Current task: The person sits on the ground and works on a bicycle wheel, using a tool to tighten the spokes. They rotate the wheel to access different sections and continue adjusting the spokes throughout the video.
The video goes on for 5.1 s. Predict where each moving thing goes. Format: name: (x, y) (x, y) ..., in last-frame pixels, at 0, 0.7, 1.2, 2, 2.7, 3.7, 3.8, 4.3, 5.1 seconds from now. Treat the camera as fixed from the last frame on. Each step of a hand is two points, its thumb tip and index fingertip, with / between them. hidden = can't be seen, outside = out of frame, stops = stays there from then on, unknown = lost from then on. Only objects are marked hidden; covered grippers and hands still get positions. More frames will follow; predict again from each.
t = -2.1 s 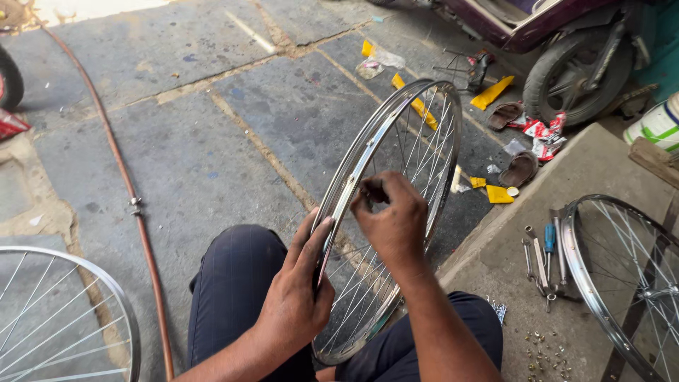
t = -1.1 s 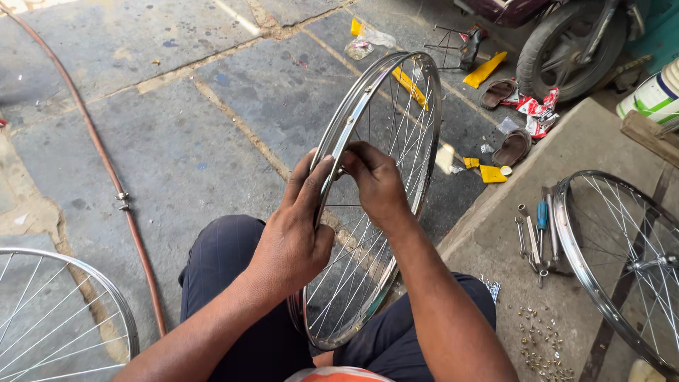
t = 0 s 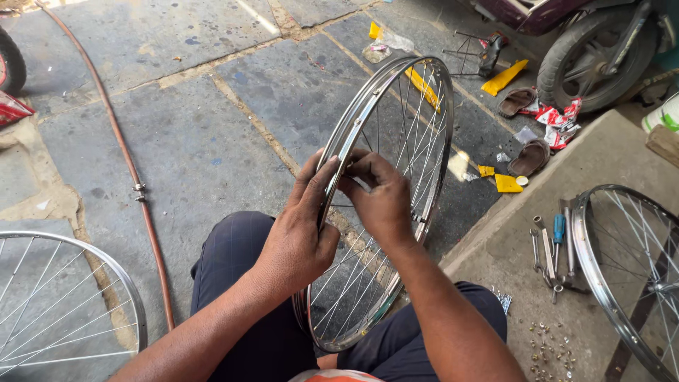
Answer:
left hand: (320, 227)/(330, 158) (328, 217)/(336, 144) (334, 212)/(327, 138) (325, 214)/(337, 144) (312, 254)/(316, 183) (336, 203)/(334, 135) (333, 206)/(331, 137) (332, 208)/(345, 142) (325, 230)/(338, 166)
right hand: (338, 176)/(343, 162) (362, 144)/(351, 148) (346, 160)/(356, 143) (352, 168)/(356, 150) (340, 198)/(344, 189) (356, 161)/(361, 152) (353, 160)/(368, 148) (348, 169)/(347, 146) (351, 166)/(340, 170)

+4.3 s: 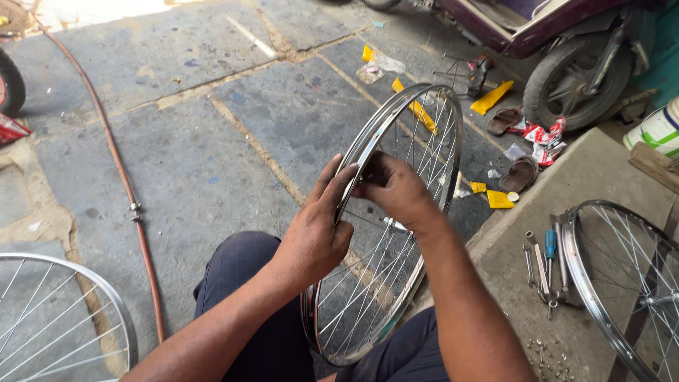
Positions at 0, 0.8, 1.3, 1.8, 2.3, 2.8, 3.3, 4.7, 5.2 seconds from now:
chrome spoked bicycle wheel: (382, 223) (382, 223) (400, 227) (389, 241) (405, 241) (401, 236) (391, 234) (392, 219) (392, 223)
left hand: (336, 227)/(349, 164) (329, 249)/(342, 186) (376, 221)/(366, 149) (383, 222)/(375, 142) (363, 291)/(375, 216) (365, 267)/(380, 196) (371, 245)/(354, 180) (386, 156)/(384, 125) (384, 155)/(381, 126)
right hand: (351, 189)/(350, 168) (354, 186)/(343, 190) (378, 175)/(407, 181) (396, 192)/(399, 179) (392, 222)/(404, 208) (391, 207)/(391, 185) (383, 193)/(395, 186) (392, 178)/(408, 163) (389, 175)/(394, 159)

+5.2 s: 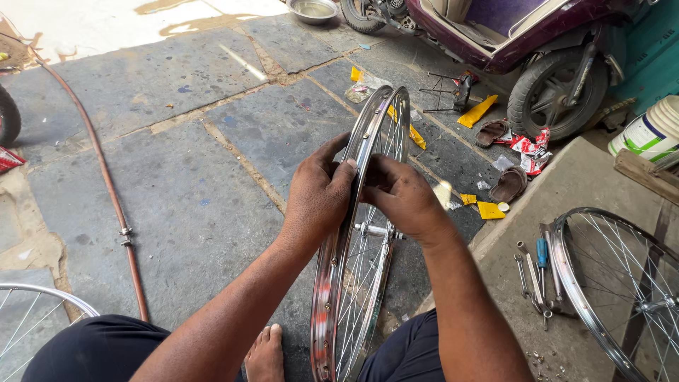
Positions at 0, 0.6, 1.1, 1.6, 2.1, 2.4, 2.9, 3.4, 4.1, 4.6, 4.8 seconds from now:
chrome spoked bicycle wheel: (363, 233) (375, 238) (365, 239) (368, 238) (367, 240) (366, 241) (366, 244) (370, 237) (369, 239) (378, 236) (397, 235)
left hand: (349, 168)/(346, 140) (363, 198)/(358, 166) (354, 173)/(350, 145) (351, 185)/(352, 151) (353, 182)/(355, 151) (355, 184)/(356, 152) (356, 179)/(355, 148) (362, 211)/(348, 176) (356, 191)/(347, 161) (376, 186)/(366, 151) (394, 220)/(385, 177)
right hand: (357, 187)/(362, 171) (398, 163)/(405, 167) (375, 183)/(362, 179) (360, 199)/(362, 185) (360, 203)/(363, 185) (364, 196)/(375, 182) (360, 189)/(364, 179) (386, 170)/(394, 171) (366, 205)/(354, 186) (382, 181)/(398, 184) (411, 170)/(425, 171)

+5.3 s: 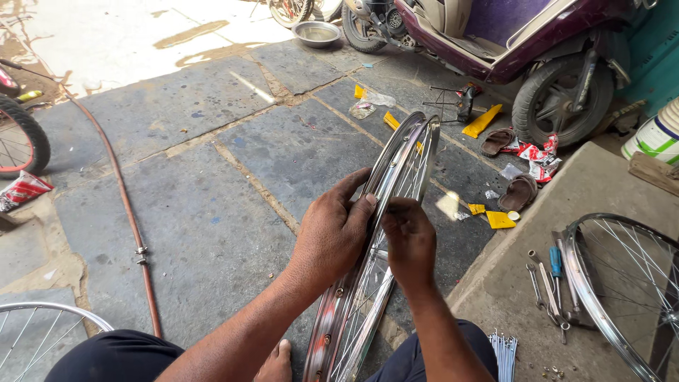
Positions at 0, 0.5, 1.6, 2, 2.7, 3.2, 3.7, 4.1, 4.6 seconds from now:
chrome spoked bicycle wheel: (371, 257) (367, 251) (374, 249) (382, 241) (393, 267) (403, 273) (388, 260) (377, 248) (378, 258)
left hand: (371, 196)/(365, 167) (360, 192)/(355, 167) (368, 202)/(363, 172) (377, 195)/(371, 171) (394, 201)/(382, 179) (410, 190)/(399, 167) (391, 196)/(385, 176) (372, 193)/(364, 173) (380, 195)/(372, 172)
right hand: (384, 214)/(385, 206) (365, 195)/(378, 194) (386, 235)/(395, 223) (399, 211)/(388, 201) (398, 222)/(392, 217) (399, 221)/(416, 213) (377, 208)/(385, 203) (375, 216)/(387, 215) (393, 206)/(391, 189)

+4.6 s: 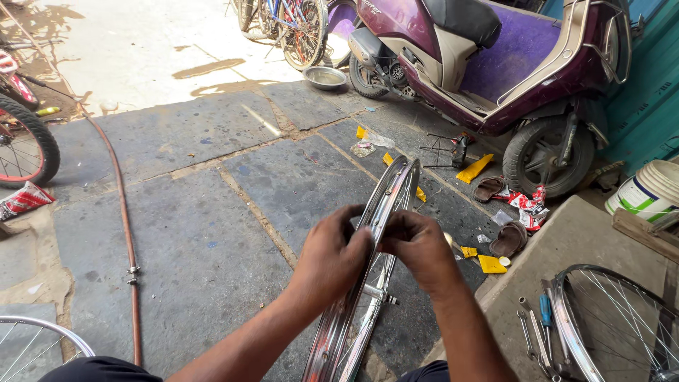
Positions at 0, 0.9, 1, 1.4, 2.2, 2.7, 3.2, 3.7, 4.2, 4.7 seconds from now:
chrome spoked bicycle wheel: (361, 286) (339, 279) (337, 276) (337, 276) (339, 278) (341, 276) (336, 275) (340, 277) (338, 275) (343, 278)
left hand: (364, 226)/(358, 205) (327, 243)/(324, 219) (319, 239)/(318, 216) (325, 240)/(321, 215) (329, 242)/(326, 215) (331, 235)/(328, 211) (327, 222)/(321, 202) (331, 224)/(332, 204) (324, 219)/(320, 197) (329, 221)/(325, 199)
right hand: (377, 238)/(377, 222) (346, 252)/(336, 250) (339, 261)/(336, 255) (322, 263)/(322, 243) (336, 260)/(326, 243) (342, 257)/(343, 242) (336, 277)/(342, 263) (335, 258)/(324, 264) (335, 270)/(330, 266) (325, 257)/(313, 267)

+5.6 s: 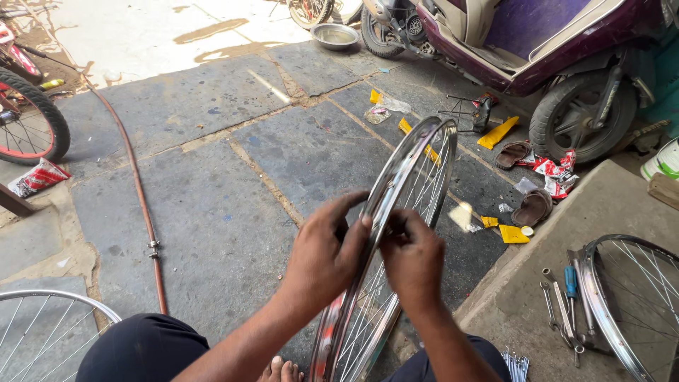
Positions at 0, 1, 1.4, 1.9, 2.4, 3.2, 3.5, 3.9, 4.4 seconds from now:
chrome spoked bicycle wheel: (384, 258) (372, 270) (370, 264) (371, 268) (369, 272) (363, 264) (365, 263) (370, 263) (370, 270)
left hand: (366, 217)/(360, 188) (362, 219)/(357, 192) (356, 217)/(349, 190) (361, 223)/(352, 197) (354, 242)/(347, 211) (356, 217)/(348, 187) (357, 217)/(349, 190) (361, 219)/(350, 194) (360, 236)/(353, 206)
right hand: (379, 228)/(386, 221) (369, 218)/(353, 221) (357, 232)/(371, 226) (377, 226)/(385, 221) (369, 246)/(359, 246) (358, 237)/(370, 218) (348, 233)/(352, 219) (364, 219)/(380, 219) (382, 224)/(392, 221)

